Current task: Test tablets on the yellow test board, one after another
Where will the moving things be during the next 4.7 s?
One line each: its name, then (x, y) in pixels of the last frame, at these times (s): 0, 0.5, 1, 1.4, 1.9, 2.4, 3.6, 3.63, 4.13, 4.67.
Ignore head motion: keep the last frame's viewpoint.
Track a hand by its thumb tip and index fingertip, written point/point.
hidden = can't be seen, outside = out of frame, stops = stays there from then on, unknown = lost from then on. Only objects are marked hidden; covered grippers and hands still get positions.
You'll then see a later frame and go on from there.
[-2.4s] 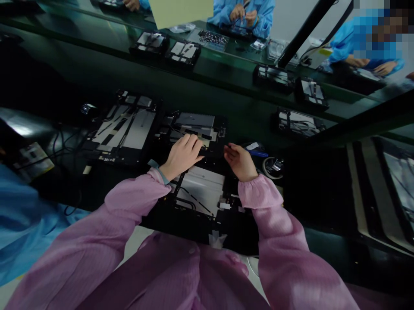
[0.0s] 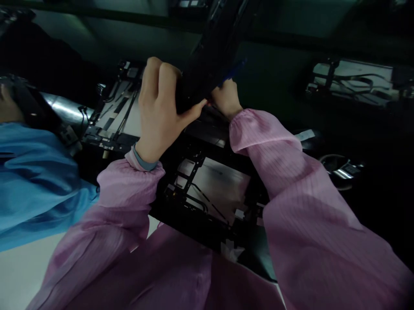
blue pen: hidden hidden (267, 53) (344, 48) (139, 111) (74, 95) (92, 142) (92, 142) (97, 174) (96, 115)
black tablet with taped open back: (213, 47) (210, 49) (224, 55) (210, 115) (206, 117) stops
black VAIO tablet with open back: (118, 108) (118, 108) (118, 108) (118, 108) (118, 108) (116, 97) (114, 91) (114, 91) (115, 93) (116, 82)
left hand: (209, 101)/(180, 86) (206, 96)/(176, 81) (215, 109)/(192, 97) (224, 151)/(224, 140) (114, 171)/(120, 171) (82, 138)/(79, 127) (74, 133)/(91, 135) (70, 132)/(89, 136) (33, 86)/(34, 117) outside/(26, 93)

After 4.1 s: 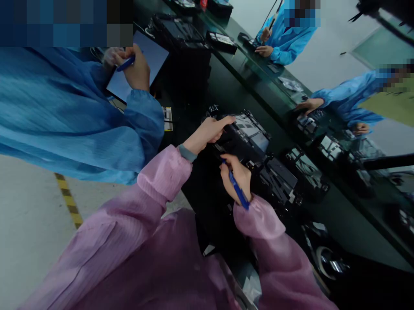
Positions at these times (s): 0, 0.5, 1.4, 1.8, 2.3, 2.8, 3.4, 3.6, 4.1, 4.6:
blue pen: (237, 187) (232, 142) outside outside outside outside outside outside outside outside
black VAIO tablet with open back: (246, 136) (250, 132) (234, 141) stops
left hand: (235, 118)/(217, 128) (245, 105)/(228, 118) (236, 198)/(242, 199) outside outside outside outside outside outside (275, 290)/(268, 286)
right hand: (226, 165)/(220, 158) (217, 134)/(216, 141) (292, 242)/(290, 235) outside outside outside outside outside outside outside

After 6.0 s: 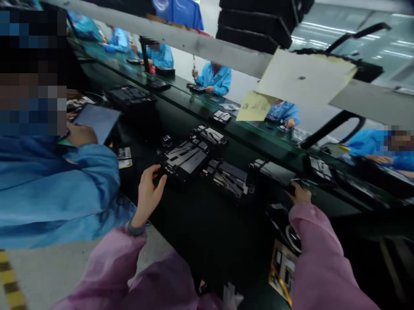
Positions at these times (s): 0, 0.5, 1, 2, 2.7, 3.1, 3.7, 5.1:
black tablet with exposed silver back: (275, 174) (256, 170) stops
black VAIO tablet with open back: (185, 157) (192, 160) (203, 174) (218, 239) (217, 241) (218, 239) (220, 243) (221, 227)
left hand: (164, 176)/(160, 168) (166, 169)/(166, 162) (167, 205)/(165, 191) (218, 266)/(225, 253) (223, 277)/(234, 249) (184, 265)/(195, 243) (192, 236)/(202, 231) (251, 246)/(253, 239)
right hand: (291, 175)/(288, 174) (206, 178)/(208, 179) (222, 197)/(222, 199) (233, 254)/(230, 242) (248, 263)/(241, 248) (268, 268)/(257, 262) (291, 271)/(278, 268) (280, 264)/(271, 256)

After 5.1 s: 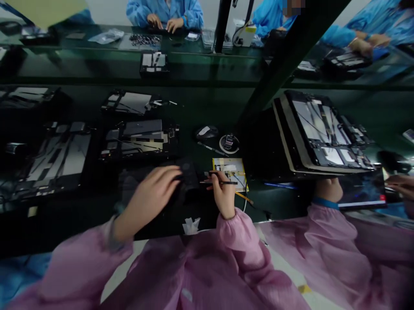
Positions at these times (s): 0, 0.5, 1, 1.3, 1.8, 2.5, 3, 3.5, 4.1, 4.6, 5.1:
orange-taped red power lead: (245, 197) hidden hidden hidden hidden hidden hidden hidden hidden (232, 189) (229, 192)
left hand: (176, 184)/(180, 176) (213, 181)/(214, 179) (212, 181)/(213, 181) (207, 177)/(210, 179) (205, 176)/(210, 179) (205, 178)/(209, 179) (207, 178)/(210, 177) (212, 178)/(212, 177) (212, 177)/(212, 180) (208, 183)/(205, 182) (221, 202)/(221, 201)
right hand: (213, 174)/(209, 173) (231, 188)/(222, 186) (227, 185)/(221, 188) (224, 179)/(217, 176) (223, 180)/(216, 177) (223, 180)/(217, 178) (223, 181)/(216, 176) (223, 181)/(216, 176) (222, 182)/(214, 178) (246, 188)/(241, 180) (247, 195)/(242, 196)

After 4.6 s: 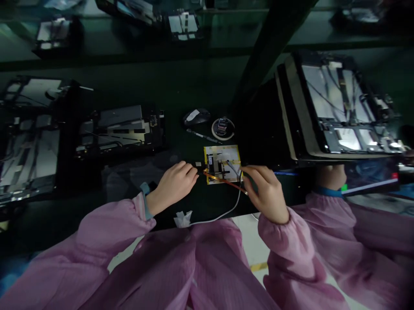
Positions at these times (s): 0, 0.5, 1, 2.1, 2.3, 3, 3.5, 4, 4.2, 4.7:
black VAIO tablet with open back: (142, 178) (142, 178) (142, 178) (142, 178) (142, 178) (142, 178) (142, 178) (142, 178) (142, 178) (156, 179)
orange-taped red power lead: (224, 181) (223, 183) (225, 187) (206, 176) (206, 176) (206, 175) (205, 174) (209, 177) stops
left hand: (197, 175)/(195, 175) (211, 195)/(213, 194) (214, 203)/(219, 204) (198, 187)/(197, 188) (199, 187)/(198, 188) (199, 186)/(198, 186) (202, 189)/(200, 193) (183, 191)/(186, 176) (145, 196)/(146, 184) (106, 189)/(109, 178)
right hand: (239, 179)/(234, 171) (241, 186)/(236, 187) (242, 198)/(237, 199) (206, 185)/(201, 187) (206, 186)/(200, 188) (204, 188)/(201, 190) (204, 188)/(205, 194) (230, 158)/(225, 154) (227, 160)/(221, 153) (242, 163)/(232, 148)

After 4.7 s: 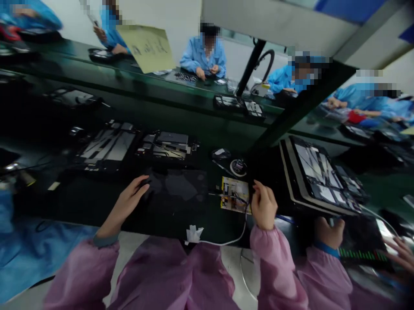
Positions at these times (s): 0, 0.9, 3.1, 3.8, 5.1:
left hand: (149, 184)/(148, 177) (147, 164)/(158, 175) unknown
right hand: (254, 194)/(248, 181) (187, 209)/(180, 200) (240, 189)/(235, 184) (194, 197)/(190, 182) (173, 218)/(170, 205)

